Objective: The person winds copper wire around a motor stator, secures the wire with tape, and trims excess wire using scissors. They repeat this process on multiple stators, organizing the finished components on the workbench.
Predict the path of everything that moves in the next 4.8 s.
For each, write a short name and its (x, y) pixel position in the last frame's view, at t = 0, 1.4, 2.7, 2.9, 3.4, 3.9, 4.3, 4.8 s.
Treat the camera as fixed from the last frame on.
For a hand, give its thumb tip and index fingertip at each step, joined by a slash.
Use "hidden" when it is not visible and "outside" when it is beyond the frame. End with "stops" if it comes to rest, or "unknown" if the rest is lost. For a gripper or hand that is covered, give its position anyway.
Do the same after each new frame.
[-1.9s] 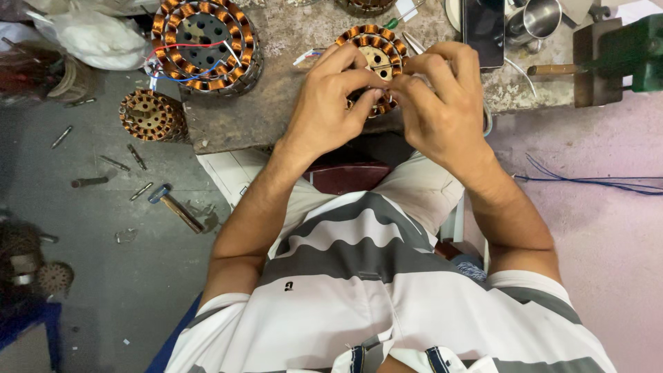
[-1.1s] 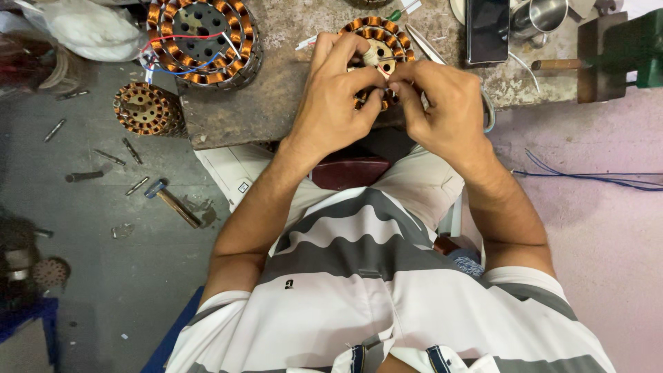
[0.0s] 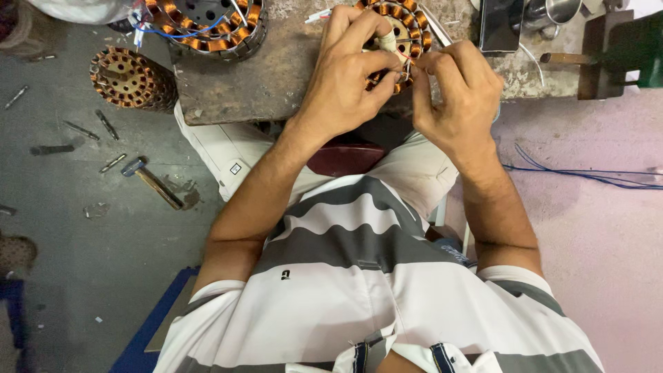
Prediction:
small copper-wound stator with lead wires: (391, 44) (381, 42) (373, 43) stops
left hand: (395, 78)/(394, 67) (390, 79)/(384, 68) (384, 79)/(379, 68) (382, 76)/(380, 67) (380, 76)/(380, 63) (379, 77)/(380, 63) (378, 77)/(377, 68) (379, 77)/(377, 69)
right hand: (421, 70)/(423, 67) (413, 73)/(415, 68) (405, 80)/(406, 79) (407, 61)/(409, 61) (401, 73)/(402, 72) (397, 87)/(395, 84) (399, 72)/(397, 68) (403, 66)/(400, 62)

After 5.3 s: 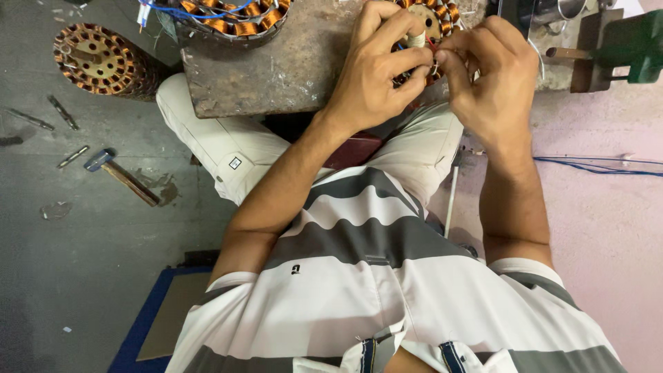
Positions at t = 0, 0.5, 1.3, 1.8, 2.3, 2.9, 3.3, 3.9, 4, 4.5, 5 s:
right hand: (445, 57)/(449, 55) (441, 74)/(443, 72) (442, 59)/(444, 58) (442, 64)/(444, 62) (443, 64)/(446, 62) (446, 62)/(449, 61) (441, 64)/(444, 62) (444, 74)/(448, 70) (447, 62)/(450, 59) (441, 70)/(444, 67) (440, 77)/(445, 72)

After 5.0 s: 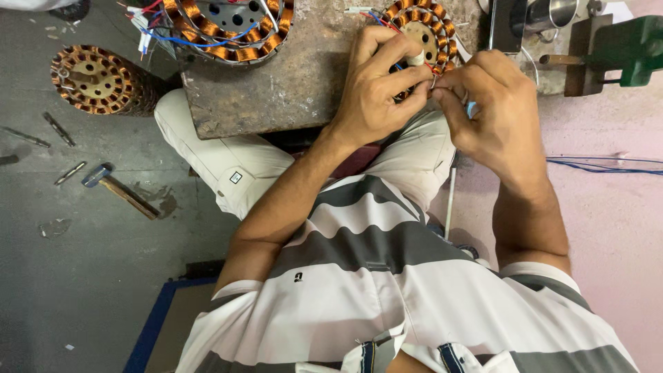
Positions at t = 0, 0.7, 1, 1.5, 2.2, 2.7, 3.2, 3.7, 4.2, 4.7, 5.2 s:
small copper-wound stator with lead wires: (417, 45) (416, 47) (418, 48) (419, 48) (420, 54) (436, 55) (434, 71) (433, 75) (434, 77) (426, 75) (421, 71)
blue-handled scissors: (467, 58) (467, 58) (467, 58) (467, 58) (475, 67) (479, 72) (472, 158) (410, 152) (432, 146) (461, 72) (459, 70)
left hand: (423, 86)/(426, 75) (424, 85)/(429, 75) (423, 87)/(428, 77) (426, 87)/(429, 77) (425, 92)/(430, 80) (436, 91)/(438, 82) (431, 92)/(431, 88) (428, 90)/(431, 85) (428, 92)/(432, 84) (425, 97)/(427, 86) (421, 97)/(422, 87)
right hand: (441, 90)/(446, 86) (444, 78)/(448, 76) (445, 85)/(448, 82) (447, 83)/(450, 80) (445, 77)/(450, 74) (485, 117)/(500, 98) (507, 205)/(467, 194) (469, 185)/(427, 193) (468, 188)/(440, 179) (478, 115)/(486, 101) (447, 100)/(447, 97)

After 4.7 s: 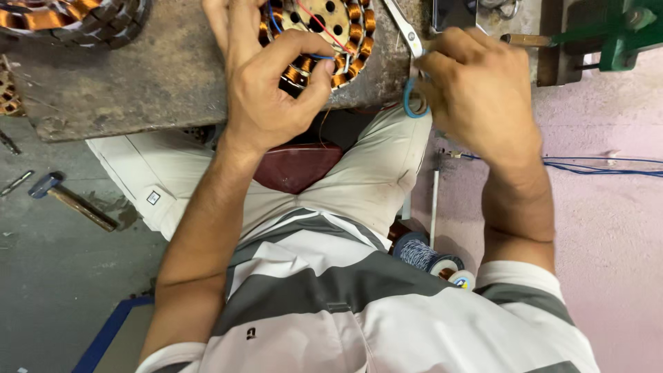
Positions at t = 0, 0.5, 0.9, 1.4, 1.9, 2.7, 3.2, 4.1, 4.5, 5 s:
small copper-wound stator with lead wires: (317, 30) (302, 23) (298, 18) (296, 22) (293, 20) (298, 23) (313, 19) (320, 26) (302, 32) (302, 32)
left hand: (326, 63)/(320, 45) (320, 64)/(314, 48) (320, 66)/(314, 49) (322, 66)/(314, 47) (324, 63)/(314, 45) (327, 65)/(318, 52) (314, 46)/(308, 17) (325, 37)/outside (324, 39)/(325, 11) (305, 47)/(306, 32)
right hand: (415, 87)/(417, 65) (332, 59)/(323, 53) (335, 58)/(334, 44) (345, 48)/(333, 38) (354, 62)/(358, 51) (356, 58)/(359, 47) (360, 64)/(355, 38) (366, 7)/outside (361, 35)/(358, 14) (355, 35)/(358, 52)

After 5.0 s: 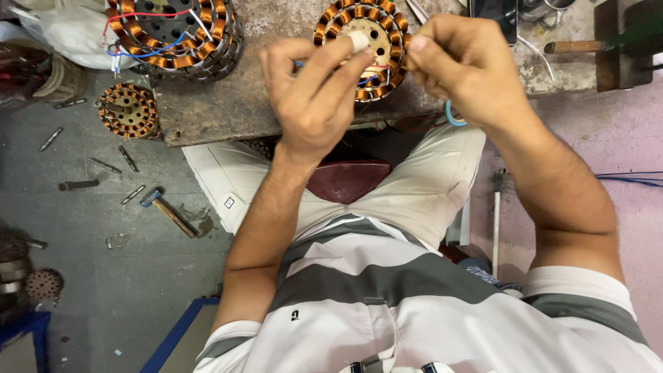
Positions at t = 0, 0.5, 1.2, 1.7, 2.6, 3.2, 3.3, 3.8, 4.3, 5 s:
small copper-wound stator with lead wires: (362, 49) (362, 49) (371, 52) (367, 51) (374, 53) (356, 59) (355, 57) (349, 61) (345, 61) (329, 52)
left hand: (369, 62)/(371, 50) (363, 60)/(359, 46) (380, 92)/(378, 79) (384, 94)/(385, 81) (383, 95)/(381, 85) (379, 95)/(376, 82) (377, 94)/(374, 80) (374, 96)/(369, 83) (371, 99)/(368, 88) (364, 96)/(360, 80)
right hand: (410, 53)/(413, 66) (405, 102)/(384, 81) (406, 76)/(408, 74) (408, 80)/(408, 81) (402, 81)/(404, 78) (407, 93)/(404, 92) (405, 105)/(396, 99) (414, 110)/(388, 96) (399, 102)/(399, 97) (376, 98)/(378, 95)

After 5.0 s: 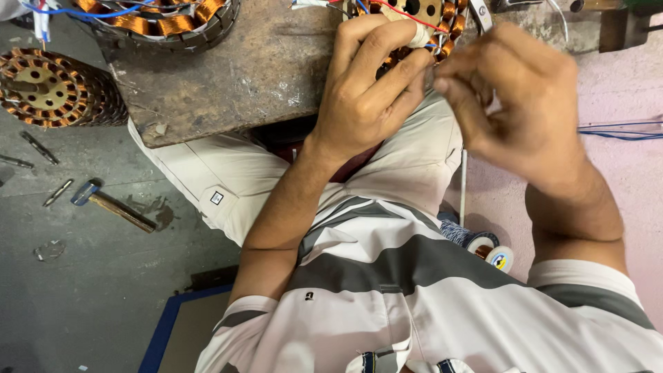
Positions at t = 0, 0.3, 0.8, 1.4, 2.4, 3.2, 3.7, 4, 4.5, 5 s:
left hand: (419, 70)/(426, 52) (423, 70)/(430, 55) (425, 71)/(433, 56) (425, 72)/(432, 54) (433, 76)/(433, 60) (430, 76)/(433, 59) (426, 76)/(431, 59) (429, 73)/(431, 58) (429, 75)/(434, 60) (431, 78)/(437, 64)
right hand: (444, 75)/(454, 73) (458, 56)/(466, 56) (455, 54)/(467, 52) (448, 67)/(459, 62) (448, 71)/(460, 69) (446, 88)/(454, 77) (457, 66)/(463, 65) (456, 89)/(442, 79) (449, 89)/(454, 83) (449, 86)/(453, 83)

